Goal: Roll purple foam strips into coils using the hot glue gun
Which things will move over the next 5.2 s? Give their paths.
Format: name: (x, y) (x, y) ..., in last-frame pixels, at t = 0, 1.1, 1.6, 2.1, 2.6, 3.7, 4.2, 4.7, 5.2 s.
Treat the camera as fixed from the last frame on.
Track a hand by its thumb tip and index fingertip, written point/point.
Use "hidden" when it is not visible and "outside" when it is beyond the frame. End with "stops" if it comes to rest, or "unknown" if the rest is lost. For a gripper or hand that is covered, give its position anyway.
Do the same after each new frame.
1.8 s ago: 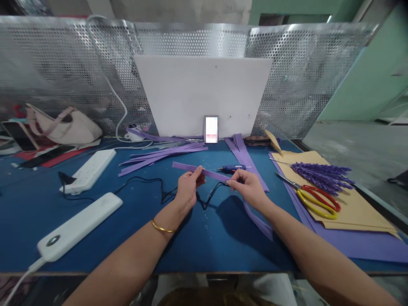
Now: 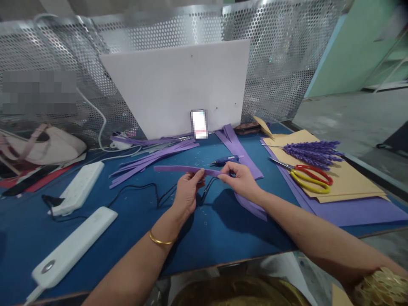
left hand: (205, 168)/(200, 173) (212, 174)/(211, 177) (206, 170)/(204, 174) (196, 164)/(193, 171) (186, 160)/(184, 165) (170, 159)/(171, 161) (197, 165)/(196, 170) (210, 171)/(208, 175) (214, 174)/(211, 177)
right hand: (219, 176)/(223, 179) (216, 181)/(221, 184) (216, 179)/(222, 183) (218, 176)/(224, 179) (220, 173)/(227, 176) (223, 169)/(229, 171) (218, 176)/(223, 179) (217, 178)/(221, 181) (216, 181)/(221, 184)

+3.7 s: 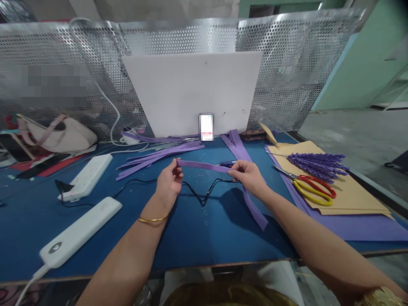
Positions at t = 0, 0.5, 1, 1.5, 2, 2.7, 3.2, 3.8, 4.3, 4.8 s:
purple foam strip: (223, 170) (216, 175) (217, 177) (216, 180) (216, 177) (221, 172) (219, 172) (217, 174) (214, 176) (216, 179)
left hand: (176, 157)/(178, 159) (203, 165)/(201, 170) (215, 171)/(212, 175) (218, 175)/(215, 178) (211, 169)/(207, 176) (176, 159)/(178, 160) (189, 158)/(191, 163) (205, 165)/(201, 171) (211, 169)/(208, 176) (218, 175)/(214, 179)
right hand: (227, 171)/(233, 174) (222, 178)/(226, 181) (221, 179)/(225, 183) (220, 182)/(224, 185) (219, 180)/(225, 184) (224, 174)/(230, 177) (223, 175)/(230, 178) (220, 177)/(227, 181) (219, 180)/(224, 183) (218, 182)/(222, 185)

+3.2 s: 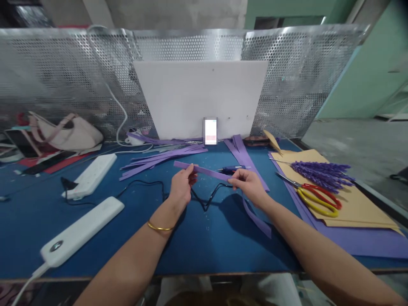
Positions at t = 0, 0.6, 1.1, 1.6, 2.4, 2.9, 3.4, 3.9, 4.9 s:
left hand: (194, 161)/(195, 166) (210, 169)/(206, 175) (216, 173)/(212, 180) (223, 179)/(218, 183) (220, 177)/(216, 182) (192, 162)/(192, 166) (179, 163)/(182, 162) (177, 164)/(178, 164) (208, 167)/(205, 174)
right hand: (228, 179)/(234, 183) (225, 182)/(231, 186) (223, 184)/(229, 188) (222, 187)/(226, 190) (219, 188)/(227, 190) (223, 184)/(230, 187) stops

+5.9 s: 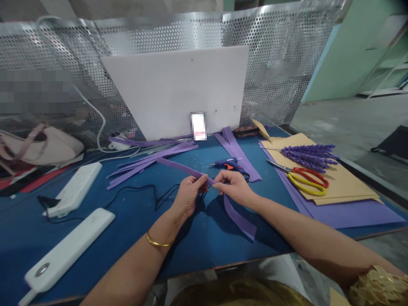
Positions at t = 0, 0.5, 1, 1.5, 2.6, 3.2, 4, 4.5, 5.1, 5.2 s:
purple foam strip: (210, 181) (210, 181) (210, 176) (212, 175) (206, 181) (199, 182) stops
blue hot glue gun: (225, 164) (225, 164) (225, 164) (225, 164) (225, 164) (222, 164) (224, 161) (218, 177) (215, 181) (215, 181)
left hand: (211, 174)/(208, 181) (213, 177)/(210, 181) (181, 163)/(179, 165) (164, 163)/(164, 165) (201, 168)/(199, 171) (193, 167)/(193, 170) stops
right hand: (212, 184)/(217, 186) (213, 185)/(217, 186) (214, 179)/(220, 181) (216, 178)/(221, 180) (209, 192)/(209, 187) (221, 168)/(228, 171) (224, 165)/(223, 166) (214, 183)/(221, 185) (212, 188)/(219, 188) (212, 188)/(219, 187)

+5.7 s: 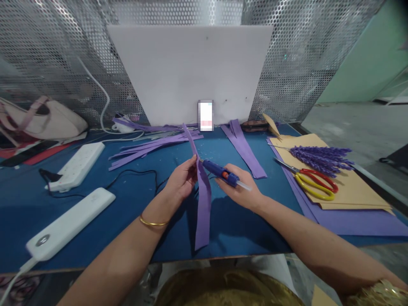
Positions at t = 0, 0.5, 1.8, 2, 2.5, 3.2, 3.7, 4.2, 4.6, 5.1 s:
purple foam strip: (201, 173) (201, 172) (200, 173) (200, 173) (199, 172) (195, 169) (193, 167) stops
blue hot glue gun: (222, 173) (222, 173) (221, 175) (221, 175) (221, 175) (221, 175) (221, 175) (221, 176) (221, 176) (227, 165)
left hand: (198, 157)/(198, 159) (195, 156)/(196, 158) (195, 154)/(194, 158) (195, 154)/(194, 158) (191, 153)/(191, 156) (187, 152)/(189, 154) (185, 151)/(187, 153) stops

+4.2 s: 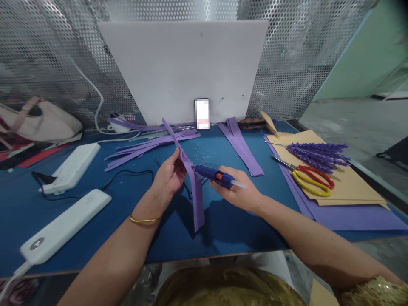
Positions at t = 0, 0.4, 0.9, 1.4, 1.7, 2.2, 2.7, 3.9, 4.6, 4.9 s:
purple foam strip: (189, 167) (189, 166) (187, 165) (195, 156) (195, 154) (199, 158) (198, 161) (207, 160) (212, 166) (211, 167)
blue hot glue gun: (215, 175) (215, 175) (221, 163) (225, 157) (217, 158) stops
left hand: (181, 149)/(181, 151) (179, 149)/(180, 151) (181, 149)/(182, 151) (188, 150)/(185, 152) (196, 153)/(188, 155) (204, 159)/(197, 157) (208, 162)/(202, 162) (214, 167)/(208, 173) (213, 171)/(213, 169) (208, 168)/(211, 169)
right hand: (211, 183)/(223, 184) (212, 183)/(223, 184) (215, 168)/(218, 176) (229, 157)/(232, 157) (218, 164)/(224, 162) (219, 164)/(227, 159) (221, 162)/(230, 165) (226, 157)/(234, 164) (220, 166)/(229, 171) (218, 168)/(225, 171)

